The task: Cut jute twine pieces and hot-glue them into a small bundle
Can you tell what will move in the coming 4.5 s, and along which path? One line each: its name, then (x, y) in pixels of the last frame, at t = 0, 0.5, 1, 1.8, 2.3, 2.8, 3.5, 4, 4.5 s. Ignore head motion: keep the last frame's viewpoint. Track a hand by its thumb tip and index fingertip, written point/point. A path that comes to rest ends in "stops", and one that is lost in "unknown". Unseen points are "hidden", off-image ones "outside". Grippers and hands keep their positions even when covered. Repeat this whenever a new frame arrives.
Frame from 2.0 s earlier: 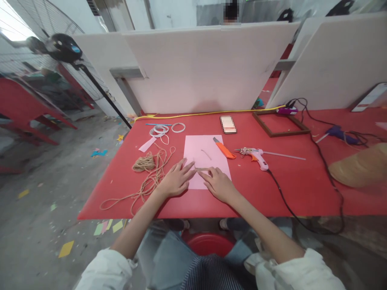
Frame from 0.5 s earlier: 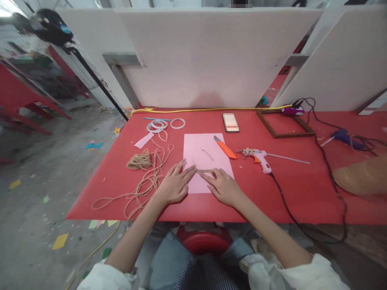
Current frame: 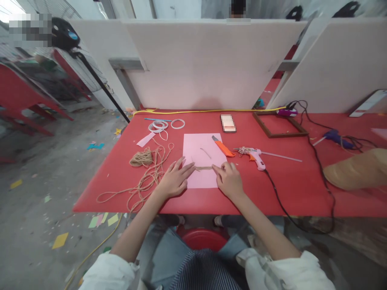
short jute twine piece: (206, 153) (206, 153) (206, 153) (206, 153) (206, 153) (206, 153) (204, 165) stops
left hand: (185, 180)/(197, 167) (187, 180)/(198, 169) (186, 181)/(198, 170) (188, 181)/(198, 170) (188, 179)/(197, 169) (173, 163)/(176, 154) (190, 179)/(199, 165) (192, 180)/(200, 165) (186, 175)/(197, 164)
right hand: (218, 173)/(212, 166) (220, 173)/(213, 165) (215, 174)/(208, 171) (216, 175)/(210, 171) (212, 175)/(206, 167) (222, 174)/(214, 167) (211, 164)/(211, 165) (217, 167)/(210, 167) (220, 169)/(210, 166)

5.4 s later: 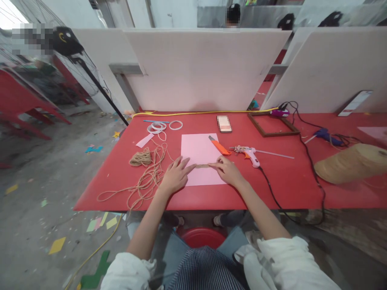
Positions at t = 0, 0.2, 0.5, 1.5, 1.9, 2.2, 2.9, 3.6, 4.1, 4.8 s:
pink hot glue gun: (249, 154) (249, 154) (249, 154) (226, 158) (218, 160) (215, 161) (216, 159) (217, 159) (212, 160) (216, 160)
short jute twine piece: (202, 165) (202, 165) (201, 165) (199, 157) (200, 155) (200, 155) (200, 158) stops
left hand: (184, 175)/(195, 165) (184, 175)/(195, 165) (179, 168)/(185, 159) (192, 158)/(191, 159) stops

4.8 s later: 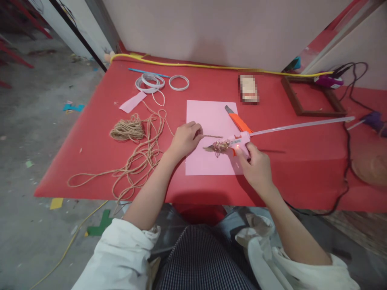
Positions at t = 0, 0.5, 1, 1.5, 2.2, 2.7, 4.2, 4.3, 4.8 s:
pink hot glue gun: (237, 143) (241, 144) (238, 144) (238, 144) (239, 144) (242, 143) (249, 144) (251, 144) (253, 144)
right hand: (236, 148)/(240, 155) (234, 152)/(240, 151) (235, 155)/(238, 152) (238, 155)/(241, 152) (242, 155)/(244, 147) (244, 155)/(246, 147) (252, 155)/(254, 147) (254, 155)/(256, 147) (256, 155)/(258, 147)

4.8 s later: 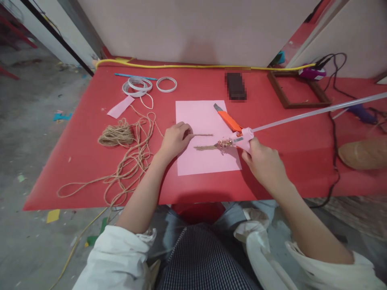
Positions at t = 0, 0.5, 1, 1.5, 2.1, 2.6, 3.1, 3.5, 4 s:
pink hot glue gun: (242, 140) (247, 140) (273, 84) (251, 83) (256, 82) (271, 121) (263, 125) stops
short jute twine piece: (203, 135) (202, 133) (200, 132) (200, 132) (200, 133) (203, 134) (205, 142) (205, 144) (203, 145)
left hand: (192, 135)/(191, 136) (191, 134)/(190, 135) (190, 133)/(188, 135) (189, 133)/(188, 136) (189, 134)/(188, 136) (191, 136)/(191, 137) (191, 142)/(193, 145) stops
right hand: (246, 151)/(247, 142) (246, 150)/(250, 141) (267, 84)/(264, 94) (246, 82)/(246, 83) (250, 79)/(250, 85) (268, 124)/(266, 129) (265, 130)/(266, 130) (236, 134)/(234, 136) (212, 142)/(217, 145)

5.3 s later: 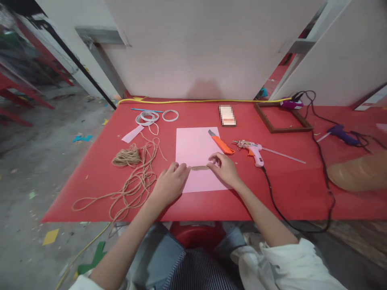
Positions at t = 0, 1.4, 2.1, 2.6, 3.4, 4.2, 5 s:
left hand: (182, 178)/(190, 171) (194, 183)/(193, 167) (194, 184)/(193, 167) (194, 187)/(199, 170) (194, 187)/(196, 171) (196, 182)/(195, 167) (191, 184)/(193, 165)
right hand: (210, 163)/(211, 160) (200, 176)/(197, 167) (210, 176)/(208, 166) (210, 178)/(207, 171) (207, 179)/(203, 168) (204, 180)/(204, 167) (207, 177)/(206, 165)

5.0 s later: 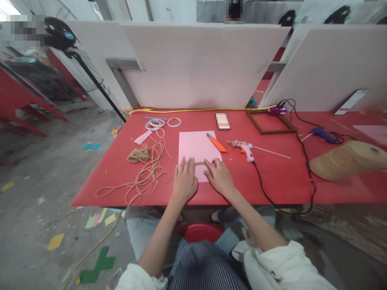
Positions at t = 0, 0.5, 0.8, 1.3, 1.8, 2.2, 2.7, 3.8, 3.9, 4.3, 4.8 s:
long loose jute twine: (149, 173) (149, 173) (149, 173) (149, 173) (149, 173) (149, 173) (146, 162) (136, 172) (136, 172) (141, 169) (150, 176)
left hand: (192, 175)/(194, 160) (194, 178)/(197, 163) (193, 178)/(195, 164) (194, 180)/(198, 165) (174, 173)/(176, 167) (164, 174)/(159, 171) (154, 172)/(152, 169) (161, 152)/(161, 151) (160, 151)/(161, 152) (152, 128)/(152, 128) (126, 139)/(127, 133)
right hand: (206, 170)/(205, 160) (201, 173)/(200, 162) (202, 172)/(204, 162) (205, 170)/(208, 163) (209, 171)/(207, 161) (171, 159)/(175, 157) (188, 146)/(189, 146) (196, 139)/(193, 137) (194, 139)/(191, 137) (170, 150)/(168, 151) (171, 167)/(172, 168)

